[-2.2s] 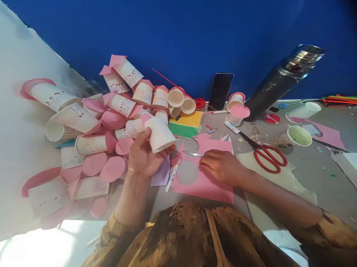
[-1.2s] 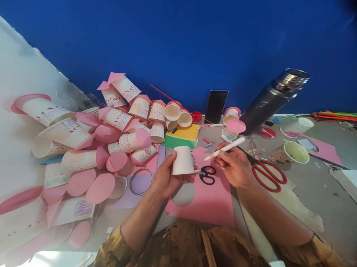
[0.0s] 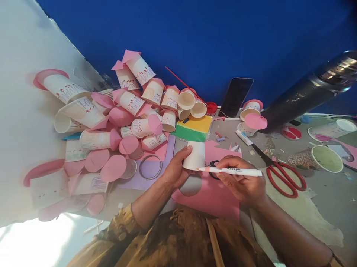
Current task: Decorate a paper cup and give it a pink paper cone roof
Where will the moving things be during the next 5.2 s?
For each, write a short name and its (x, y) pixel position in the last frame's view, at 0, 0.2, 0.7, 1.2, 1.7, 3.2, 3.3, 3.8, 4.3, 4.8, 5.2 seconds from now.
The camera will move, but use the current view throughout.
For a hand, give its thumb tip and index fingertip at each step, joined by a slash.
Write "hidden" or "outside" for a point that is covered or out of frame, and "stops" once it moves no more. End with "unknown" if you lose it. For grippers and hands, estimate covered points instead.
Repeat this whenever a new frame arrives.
white acrylic marker with peach tip: (230, 171) (230, 169) (229, 171) (235, 165) (231, 170) (237, 170) (237, 170) (238, 169) stops
right hand: (216, 172)/(214, 170) (216, 169)/(215, 168) (217, 171)/(215, 171) (221, 164)/(221, 164) (216, 169)/(215, 168) (221, 168)/(222, 167) (220, 169)/(222, 167) (222, 166)/(224, 166) (223, 166)/(223, 165) (222, 167)/(223, 166) (225, 165)/(225, 165)

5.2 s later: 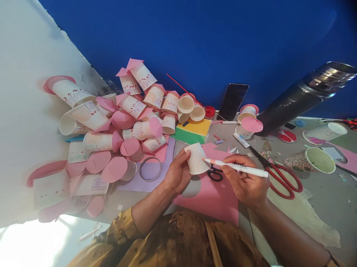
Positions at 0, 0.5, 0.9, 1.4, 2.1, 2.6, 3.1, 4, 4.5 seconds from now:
right hand: (222, 165)/(222, 166) (220, 166)/(221, 165) (216, 169)/(217, 169) (217, 169)/(218, 171) (222, 165)/(223, 166) (221, 166)/(221, 167) (225, 164)/(225, 166) stops

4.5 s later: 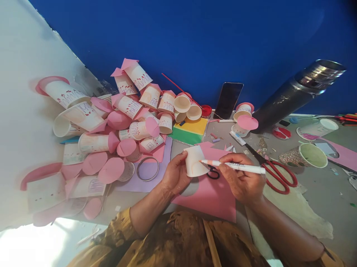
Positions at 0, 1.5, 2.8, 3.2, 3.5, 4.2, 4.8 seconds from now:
white acrylic marker with peach tip: (233, 166) (230, 166) (234, 167) (234, 167) (232, 169) (226, 178) (227, 179)
right hand: (220, 163)/(220, 165) (217, 165)/(217, 166) (221, 166)/(220, 169) (221, 165)/(220, 168) (218, 167)/(218, 170) (212, 175)/(212, 179) (214, 176)/(214, 180)

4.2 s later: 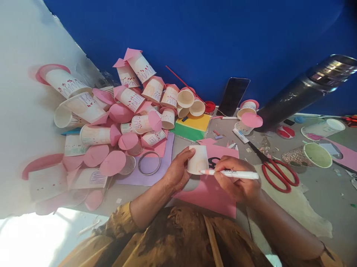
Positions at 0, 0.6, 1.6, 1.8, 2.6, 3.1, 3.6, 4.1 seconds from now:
white acrylic marker with peach tip: (229, 174) (231, 175) (234, 172) (235, 171) (230, 177) (237, 171) (234, 171) (234, 171)

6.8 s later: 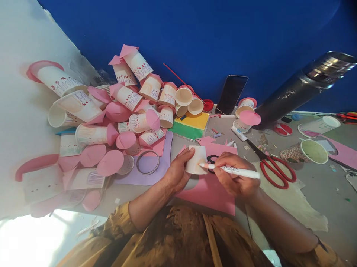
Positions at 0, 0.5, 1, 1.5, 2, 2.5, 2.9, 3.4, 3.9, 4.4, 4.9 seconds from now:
plain white paper cup: (196, 160) (195, 160) (196, 159) (196, 153) (196, 152) (195, 151) (191, 151) (190, 150) (192, 153) stops
white acrylic marker with peach tip: (230, 170) (230, 170) (234, 167) (231, 147) (215, 148) (229, 144) (235, 142) (229, 162) (226, 160) stops
left hand: (196, 147)/(198, 151) (195, 146)/(196, 151) (194, 146)/(197, 148) (188, 143)/(202, 148) (191, 145)/(198, 145) (188, 142)/(199, 144) (183, 138)/(198, 145) (182, 138)/(192, 144) (187, 140)/(197, 149) stops
right hand: (215, 167)/(215, 170) (216, 168)/(215, 171) (218, 167)/(218, 170) (222, 144)/(218, 139) (212, 148)/(206, 142) (224, 144)/(218, 138) (229, 138)/(224, 139) (215, 162)/(213, 158) (210, 159)/(209, 158) stops

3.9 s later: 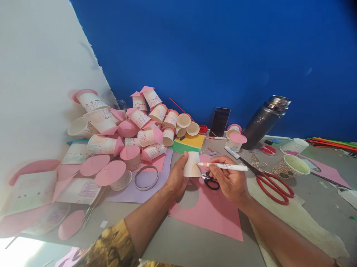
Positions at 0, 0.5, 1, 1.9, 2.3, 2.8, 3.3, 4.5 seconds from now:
right hand: (209, 165)/(208, 166) (208, 165)/(207, 167) (208, 165)/(208, 167) (207, 168)/(208, 173) (209, 167)/(209, 172) (212, 164)/(212, 170) (209, 169)/(211, 175) (207, 170)/(206, 175)

